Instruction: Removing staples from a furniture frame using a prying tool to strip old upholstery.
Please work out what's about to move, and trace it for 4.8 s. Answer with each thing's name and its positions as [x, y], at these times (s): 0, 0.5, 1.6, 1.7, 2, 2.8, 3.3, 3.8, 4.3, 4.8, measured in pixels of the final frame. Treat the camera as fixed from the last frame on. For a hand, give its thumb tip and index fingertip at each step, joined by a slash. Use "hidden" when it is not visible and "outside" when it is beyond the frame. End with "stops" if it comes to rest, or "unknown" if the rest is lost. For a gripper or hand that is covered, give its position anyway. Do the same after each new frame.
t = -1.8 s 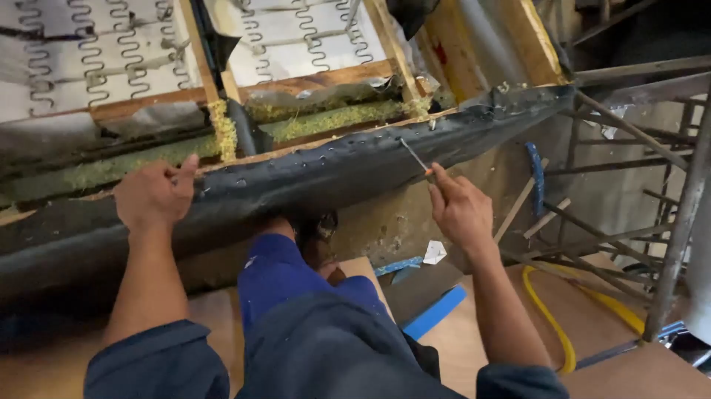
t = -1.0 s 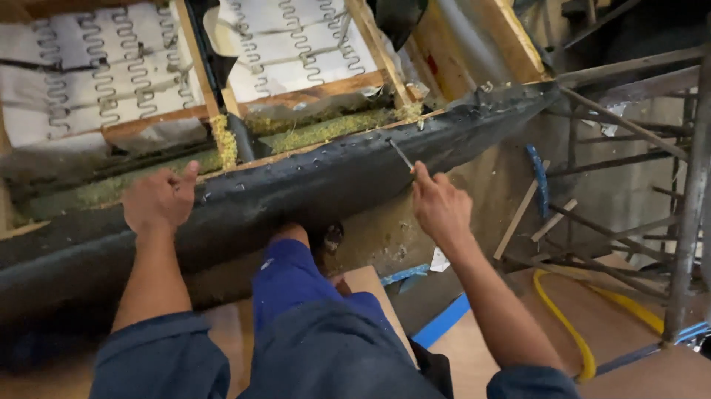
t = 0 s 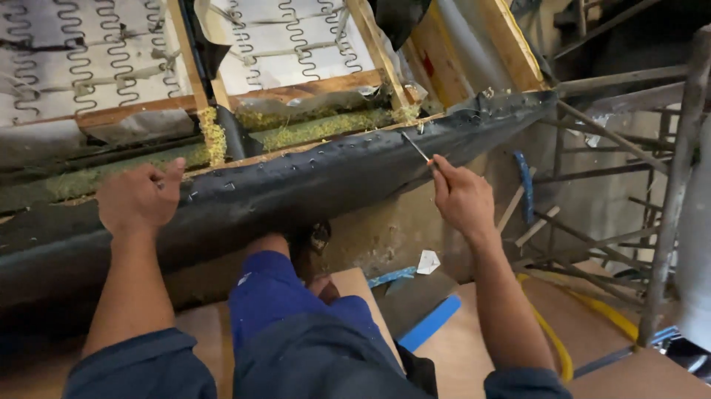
orange-handled prying tool: [431, 163] [434, 155] [428, 184] [440, 179] [441, 165] [435, 171] [438, 156] [437, 169] [435, 152] [436, 162]
left hand: [182, 162]/[166, 200] [185, 164]/[166, 203] [184, 165]/[169, 200] [183, 166]/[166, 199] [184, 164]/[166, 194] [179, 168]/[176, 192] [184, 167]/[167, 198] [177, 171]/[162, 205] [182, 177]/[170, 197] [165, 178]/[153, 200]
right hand: [437, 173]/[436, 156] [443, 160]/[434, 147] [430, 195]/[436, 180] [444, 192]/[448, 174] [444, 172]/[445, 166] [438, 184]/[439, 166] [453, 178]/[441, 150] [439, 179]/[439, 164] [457, 179]/[441, 150] [460, 190]/[439, 162]

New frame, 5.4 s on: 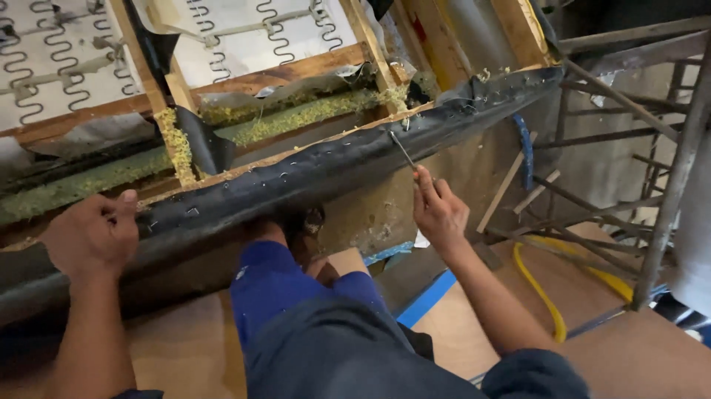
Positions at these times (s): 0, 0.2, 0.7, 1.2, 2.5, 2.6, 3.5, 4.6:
orange-handled prying tool: [416, 171] [417, 174] [418, 179] [414, 177] [476, 186] [457, 171] [429, 169] [476, 150]
left hand: [130, 191]/[124, 217] [128, 192]/[122, 215] [136, 191]/[127, 220] [135, 190]/[124, 219] [132, 189]/[116, 210] [131, 193]/[116, 212] [137, 188]/[125, 214] [332, 132]/[314, 140]
right hand: [418, 184]/[418, 167] [418, 188]/[422, 170] [420, 195]/[424, 175] [415, 192]/[421, 175] [482, 202]/[487, 183] [464, 189]/[467, 167] [433, 189]/[433, 166] [488, 168]/[482, 144]

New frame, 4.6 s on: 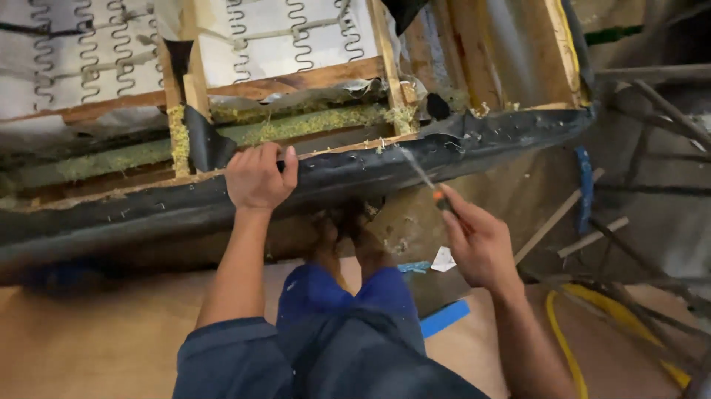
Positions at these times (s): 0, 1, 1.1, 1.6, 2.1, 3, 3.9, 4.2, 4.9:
orange-handled prying tool: [437, 194] [404, 184] [404, 185] [398, 184] [392, 198] [423, 186] [402, 240] [444, 289] [460, 323]
black vinyl sofa cover: [200, 211] [200, 211] [200, 211] [200, 211] [200, 211] [200, 211] [200, 211] [200, 211] [225, 213]
left hand: [292, 151]/[277, 156] [285, 149]/[273, 160] [283, 149]/[274, 159] [285, 147]/[276, 159] [283, 143]/[274, 166] [280, 139]/[272, 164] [289, 144]/[276, 154] [399, 178]/[384, 134] [409, 223]/[409, 228]
right hand: [447, 216]/[444, 189] [412, 205]/[405, 178] [414, 204]/[407, 179] [409, 209]/[400, 182] [395, 213]/[399, 192] [427, 206]/[428, 182] [392, 280]/[398, 251] [444, 288]/[436, 286] [461, 322]/[450, 349]

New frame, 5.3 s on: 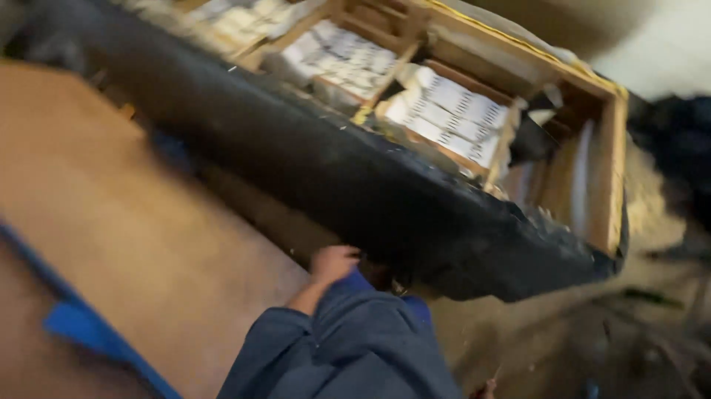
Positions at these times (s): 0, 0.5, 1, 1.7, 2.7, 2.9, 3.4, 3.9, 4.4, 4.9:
orange-handled prying tool: [491, 385] [486, 306] [434, 253] [343, 160] [276, 92] [279, 89] [280, 83] [276, 99] [284, 126] [267, 95]
left hand: [346, 257]/[353, 260] [266, 331]/[267, 348] [213, 240]/[217, 242] [232, 127]/[230, 117] [247, 56]/[243, 67] stops
right hand: [495, 354]/[477, 371] [483, 300]/[476, 317] [426, 280]/[420, 300] [336, 174]/[351, 161] [271, 101]/[280, 91] [273, 97]/[283, 90] [271, 97]/[282, 86] [270, 108]/[280, 98] [273, 130]/[284, 128] [260, 100]/[271, 95]

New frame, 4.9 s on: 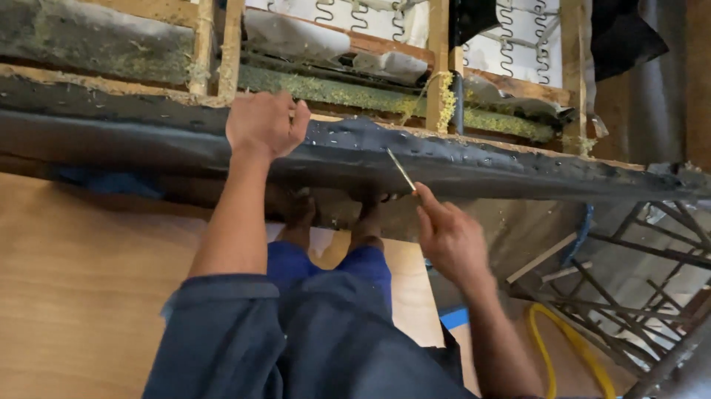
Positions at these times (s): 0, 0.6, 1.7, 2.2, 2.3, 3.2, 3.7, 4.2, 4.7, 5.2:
orange-handled prying tool: [416, 192] [392, 191] [452, 174] [437, 198] [444, 197] [405, 198] [422, 199] [475, 168] [471, 178] [472, 166]
right hand: [419, 212]/[416, 187] [392, 203]/[397, 186] [465, 197]/[451, 172] [440, 216]/[446, 192] [446, 215]/[449, 190] [411, 208]/[411, 191] [429, 208]/[420, 207] [491, 165]/[465, 161] [476, 196]/[477, 176] [492, 201]/[472, 169]

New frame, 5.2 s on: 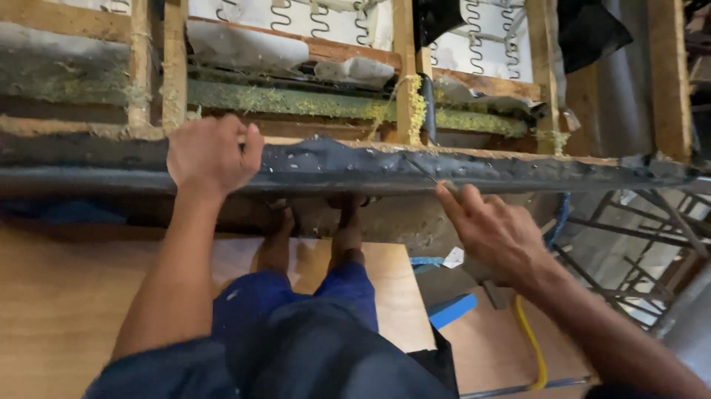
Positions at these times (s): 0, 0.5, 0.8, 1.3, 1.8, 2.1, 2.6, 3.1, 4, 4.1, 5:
orange-handled prying tool: [440, 185] [436, 177] [427, 193] [422, 206] [404, 204] [438, 214] [434, 217] [414, 218] [420, 225] [420, 224] [391, 219]
right hand: [464, 222]/[441, 189] [470, 206]/[442, 177] [442, 226]/[423, 192] [422, 225]/[427, 196] [398, 215]/[412, 198] [441, 232]/[441, 208] [437, 237]/[436, 213] [413, 235]/[419, 215] [423, 240]/[416, 223] [425, 240]/[420, 226] [392, 233]/[390, 217]

